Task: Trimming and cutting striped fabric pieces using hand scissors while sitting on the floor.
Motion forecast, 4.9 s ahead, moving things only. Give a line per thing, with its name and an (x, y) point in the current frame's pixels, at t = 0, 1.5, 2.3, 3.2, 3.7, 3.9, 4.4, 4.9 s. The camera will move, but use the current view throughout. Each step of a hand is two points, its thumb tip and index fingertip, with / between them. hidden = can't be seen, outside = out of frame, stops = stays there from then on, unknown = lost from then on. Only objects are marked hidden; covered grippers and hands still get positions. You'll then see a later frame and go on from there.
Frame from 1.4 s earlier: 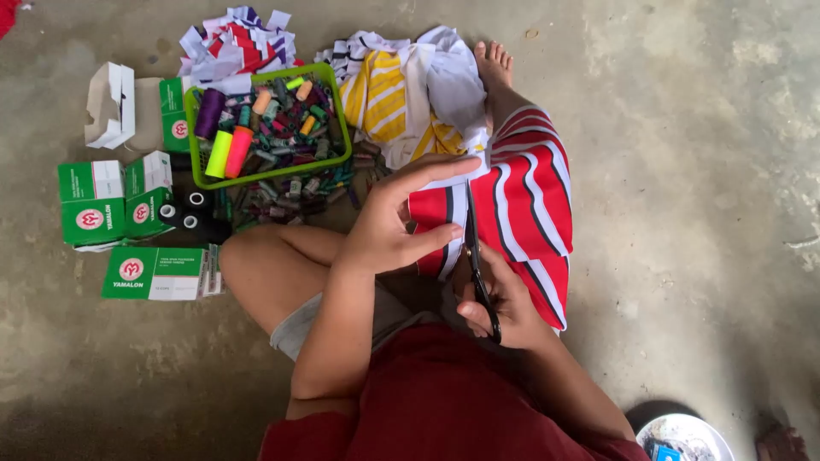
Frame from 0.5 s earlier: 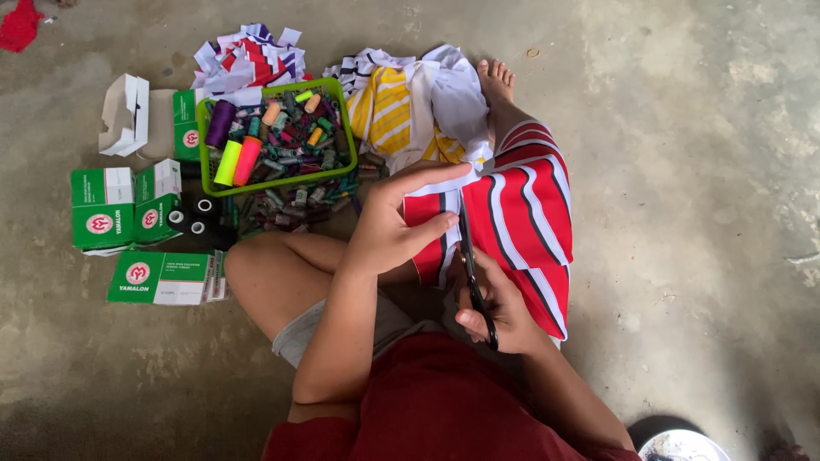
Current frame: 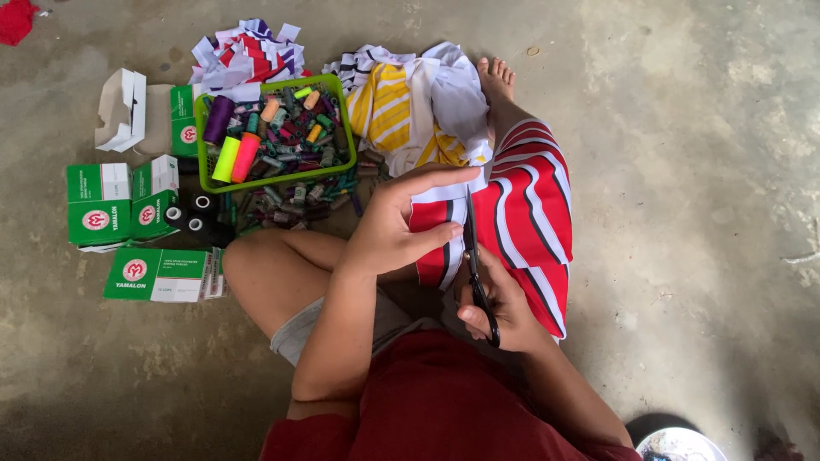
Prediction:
black scissors: (473, 266) (472, 264) (435, 260) (413, 136) stops
narrow red and white fabric strip: (436, 224) (431, 235) (394, 276) (387, 253) (358, 208) (382, 213) (415, 173) (473, 178)
left hand: (466, 230)/(476, 172) (458, 238)/(457, 156) (368, 276)/(373, 243) (376, 221)/(380, 220) (341, 167)/(347, 156) (352, 204)/(382, 210) (404, 247)/(404, 255) (462, 233)/(459, 232)
right hand: (461, 308)/(468, 240) (457, 312)/(461, 242) (429, 288)/(427, 257) (397, 185)/(399, 182) (357, 234)/(357, 247) (367, 202)/(361, 180) (413, 135)/(416, 110) (474, 152)/(468, 136)

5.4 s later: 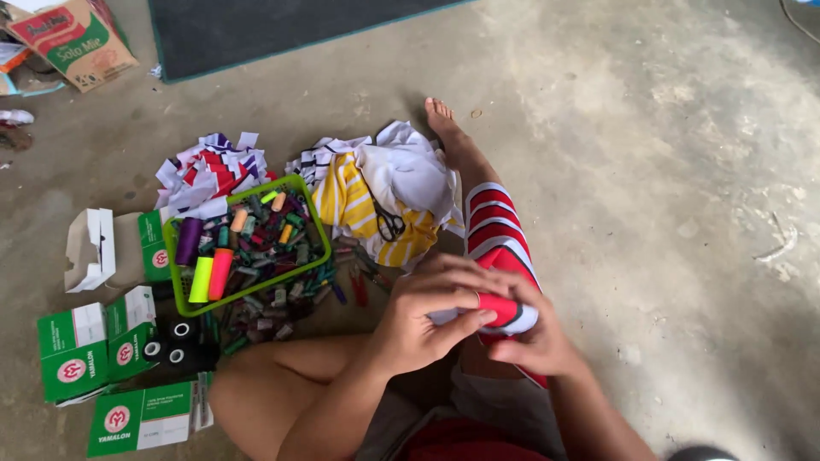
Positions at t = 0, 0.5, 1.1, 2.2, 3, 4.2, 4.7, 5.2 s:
narrow red and white fabric strip: (497, 307) (440, 263) (454, 300) (294, 302) (217, 254) (210, 172) stops
left hand: (493, 313)/(498, 306) (434, 204)/(437, 213) (440, 233)/(449, 238) (266, 278)/(276, 266) (245, 286)/(270, 293) (258, 302)/(267, 328) (323, 320)/(334, 319) outside/(506, 377)
right hand: (494, 351)/(483, 277) (437, 360)/(430, 348) (434, 356)/(430, 371) (254, 309)/(260, 305) (191, 250)/(208, 249) (334, 314)/(311, 284) (481, 379)/(462, 382) (515, 387)/(494, 287)

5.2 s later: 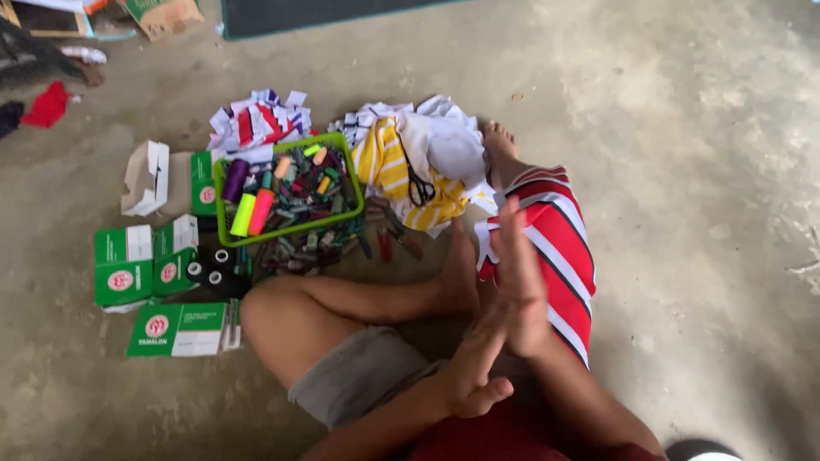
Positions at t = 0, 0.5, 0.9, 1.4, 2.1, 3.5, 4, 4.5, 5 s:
black scissors: (416, 183) (416, 183) (416, 183) (412, 177) (427, 198) (553, 248) (575, 249) (511, 284) (514, 273)
left hand: (509, 384)/(521, 311) (423, 218)/(425, 219) (417, 187)/(409, 188) (427, 195)/(410, 198) (423, 206)/(429, 217) (535, 291)/(538, 272) (538, 294)/(545, 281) (562, 282)/(548, 304) (506, 246)/(566, 256)
right hand: (531, 299)/(521, 220) (543, 264)/(534, 286) (540, 267)/(531, 249) (535, 261)/(516, 264) (533, 266)/(520, 262) (549, 289)/(541, 260) (581, 285)/(555, 266) (519, 308)/(505, 302) (535, 316)/(505, 306)

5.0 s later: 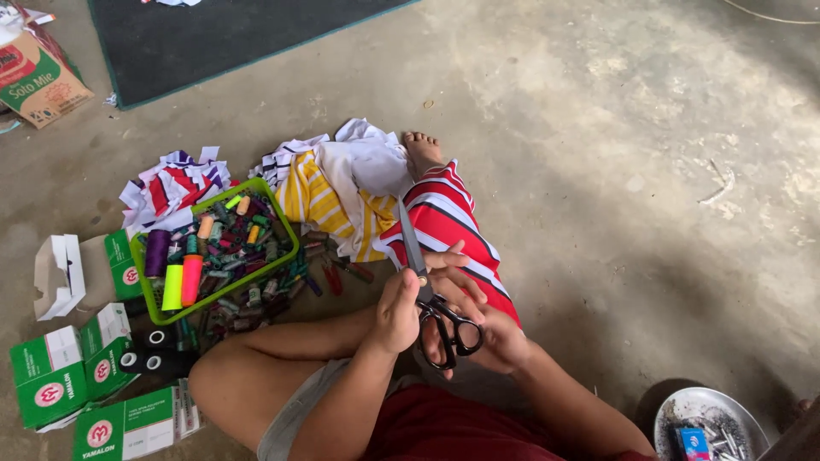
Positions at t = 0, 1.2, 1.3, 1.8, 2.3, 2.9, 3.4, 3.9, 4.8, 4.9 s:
black scissors: (427, 292) (524, 244) (506, 258) (527, 243) (532, 245) (530, 263) (615, 107) (543, 197) (530, 233) (539, 233)
large red striped fabric: (446, 228) (426, 278) (419, 289) (444, 277) (428, 276) (454, 273) (427, 184) (454, 262) (423, 227) (426, 233)
left hand: (403, 272)/(467, 265) (345, 269)/(337, 266) (321, 281)/(325, 276) (351, 284)/(362, 283) (335, 310)/(339, 300) (400, 327)/(392, 321) (377, 215)/(370, 191) (474, 327)/(460, 318) (379, 245)/(344, 204) (353, 237)/(321, 193)
right hand: (461, 327)/(433, 324) (502, 267)/(505, 271) (492, 286)/(498, 291) (519, 281)/(522, 271) (528, 283)/(531, 278) (529, 298)/(527, 290) (584, 132)/(585, 146) (541, 219)/(526, 228) (515, 260)/(520, 258) (528, 269)/(538, 269)

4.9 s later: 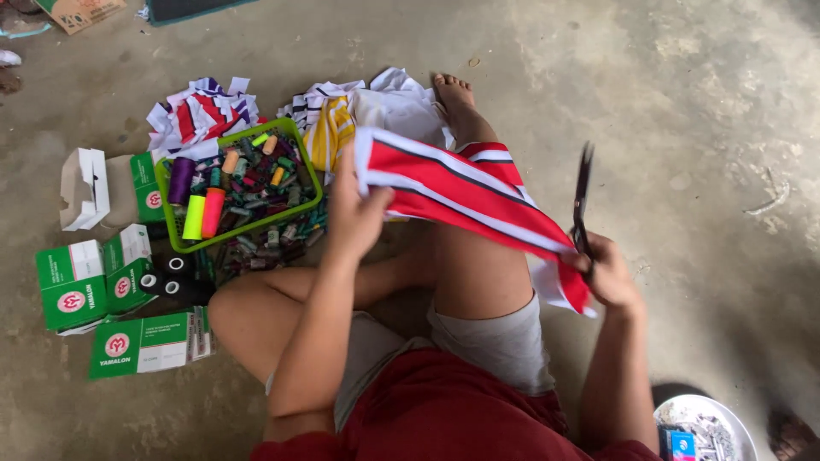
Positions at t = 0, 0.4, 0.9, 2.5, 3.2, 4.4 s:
black scissors: (580, 218) (606, 207) (507, 249) hidden (556, 203) (739, 41)
large red striped fabric: (468, 199) (489, 247) (482, 246) (612, 294) (475, 240) (521, 81)
left hand: (390, 191)/(363, 139) (446, 251)/(474, 209) (463, 278)/(474, 260) (456, 374)/(439, 378) (421, 280)/(428, 283) (371, 82)/(370, 64)
right hand: (561, 253)/(571, 255) (552, 255)/(568, 238) (499, 313)/(502, 278) (748, 150)/(780, 170) (544, 233)/(543, 231) (694, 49)/(719, 50)

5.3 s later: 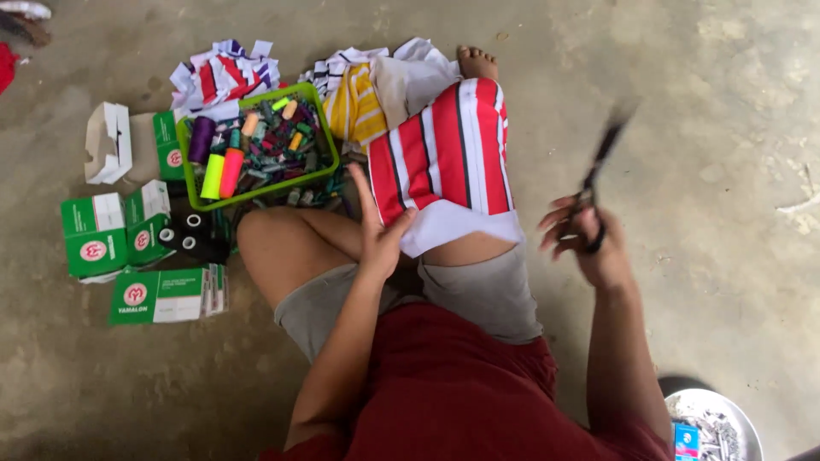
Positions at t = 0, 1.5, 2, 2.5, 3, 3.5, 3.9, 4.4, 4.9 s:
black scissors: (593, 179) (544, 202) (787, 48) (633, 175) (645, 39) (693, 131) (583, 192) (431, 291) (436, 283)
large red striped fabric: (446, 166) (471, 186) (555, 30) (491, 181) (473, 89) (480, 157) (463, 155) stops
left hand: (417, 203)/(369, 162) (406, 235)/(411, 219) (405, 84)/(383, 43) (434, 264)/(435, 227) (379, 91)/(371, 41) (415, 210)/(415, 171) (408, 195)/(411, 160) (409, 193)/(406, 151) (417, 200)/(415, 145)
right hand: (585, 208)/(551, 206) (548, 243)/(553, 235) (762, 8)/(783, 29) (594, 209)/(608, 210) (606, 64)/(611, 84) (641, 161)/(652, 170) (584, 250)/(528, 242) (442, 330)/(421, 334) (438, 321)/(422, 325)

